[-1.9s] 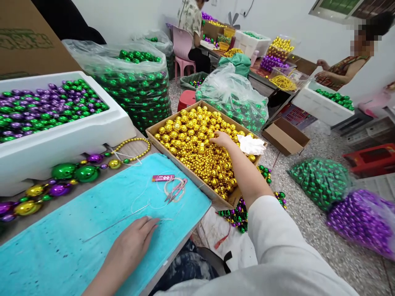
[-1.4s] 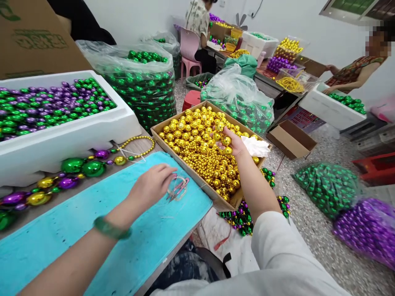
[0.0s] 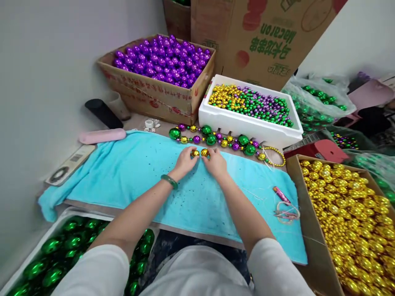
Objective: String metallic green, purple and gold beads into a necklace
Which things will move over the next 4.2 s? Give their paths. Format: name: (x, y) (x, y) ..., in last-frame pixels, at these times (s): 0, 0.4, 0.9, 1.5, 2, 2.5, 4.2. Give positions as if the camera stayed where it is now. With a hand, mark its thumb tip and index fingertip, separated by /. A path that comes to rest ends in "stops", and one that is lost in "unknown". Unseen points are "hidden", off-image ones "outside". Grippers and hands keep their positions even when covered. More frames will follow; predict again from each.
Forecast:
gold ball bead: (265, 187) (206, 164) (204, 166) stops
gold ball bead: (250, 187) (212, 168) (211, 172) stops
purple ball bead: hidden hidden hidden hidden (168, 61) (186, 152) (186, 162)
left hand: (196, 157)/(197, 149) (195, 161)/(196, 148) (179, 108)/(180, 100) (173, 88)/(167, 74) (176, 72)/(175, 67) (185, 151)/(191, 147) (191, 67)/(188, 58)
right hand: (204, 158)/(207, 151) (204, 151)/(207, 147) (230, 163)/(234, 160) stops

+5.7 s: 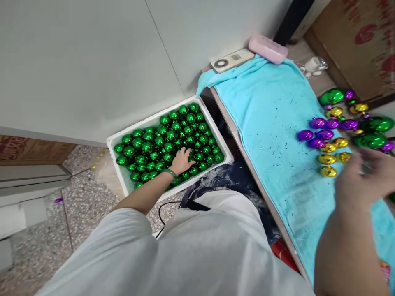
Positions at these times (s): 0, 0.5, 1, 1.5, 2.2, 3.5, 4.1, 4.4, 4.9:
large green ball bead: hidden hidden (206, 125) (312, 103) (321, 105) stops
large green ball bead: hidden hidden (212, 146) (301, 122) (315, 125) stops
large green ball bead: hidden hidden hidden hidden hidden hidden hidden (182, 127) (194, 125)
left hand: (194, 162)/(191, 151) (205, 146)/(205, 135) (210, 129)/(208, 120) (309, 111)/(312, 100) (238, 64)/(235, 64) (181, 138)/(172, 131) (186, 132)/(175, 124) (189, 131)/(178, 123) (197, 131)/(192, 118)
right hand: (350, 154)/(358, 147) (213, 163)/(213, 156) (210, 150)/(214, 136) (289, 129)/(313, 115) (294, 146)/(317, 134) (271, 152)/(280, 139) (271, 151)/(274, 141) (275, 157)/(277, 147) (275, 155)/(275, 145)

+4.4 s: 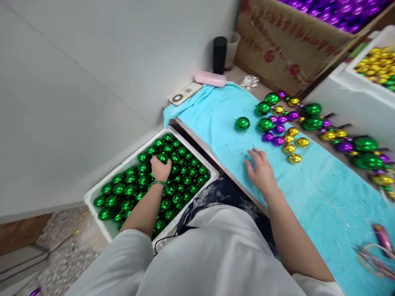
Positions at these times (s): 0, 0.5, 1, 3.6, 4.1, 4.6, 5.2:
large green ball bead: (162, 159) (173, 153) (231, 100) (237, 111) stops
large green ball bead: hidden (165, 148) (220, 114) hidden hidden (235, 124) (235, 124)
handful of small purple beads: hidden hidden hidden outside outside outside (313, 159)
left hand: (170, 160)/(157, 156) (177, 157)/(170, 148) (233, 109)/(234, 93) unknown
right hand: (246, 161)/(245, 151) (245, 159)/(243, 150) (273, 164)/(271, 156) outside outside outside (310, 153)/(308, 150)

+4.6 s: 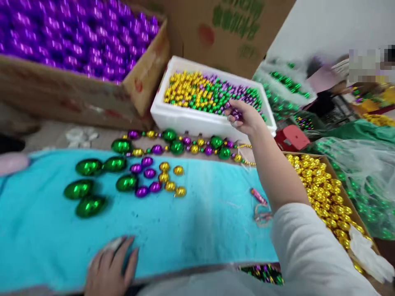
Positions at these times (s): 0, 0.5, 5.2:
handful of small purple beads: (235, 113) (195, 180) (189, 178)
right hand: (223, 109)/(224, 114) (190, 177)/(188, 175) (249, 126)/(251, 124)

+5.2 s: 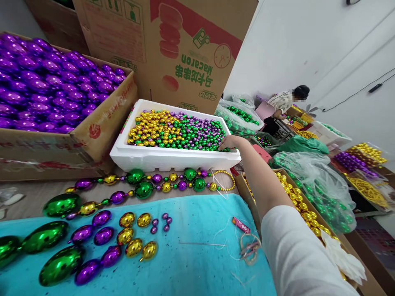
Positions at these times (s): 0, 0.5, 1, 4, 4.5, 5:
handful of small green beads: hidden (231, 143) (177, 193) (175, 213) stops
right hand: (219, 151)/(221, 149) (226, 133)/(226, 141) (182, 179)/(175, 183) (210, 142)/(207, 142) (208, 142)/(209, 140) (199, 158)/(197, 155)

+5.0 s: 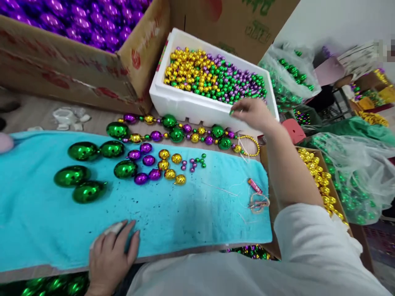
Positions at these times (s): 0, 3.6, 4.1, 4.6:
small green bead: (233, 113) (208, 162) stops
handful of small gold beads: hidden (205, 68) (190, 63) (194, 48)
right hand: (232, 116)/(230, 113) (210, 35)/(198, 49) (188, 64)/(186, 68) (189, 54)/(186, 54)

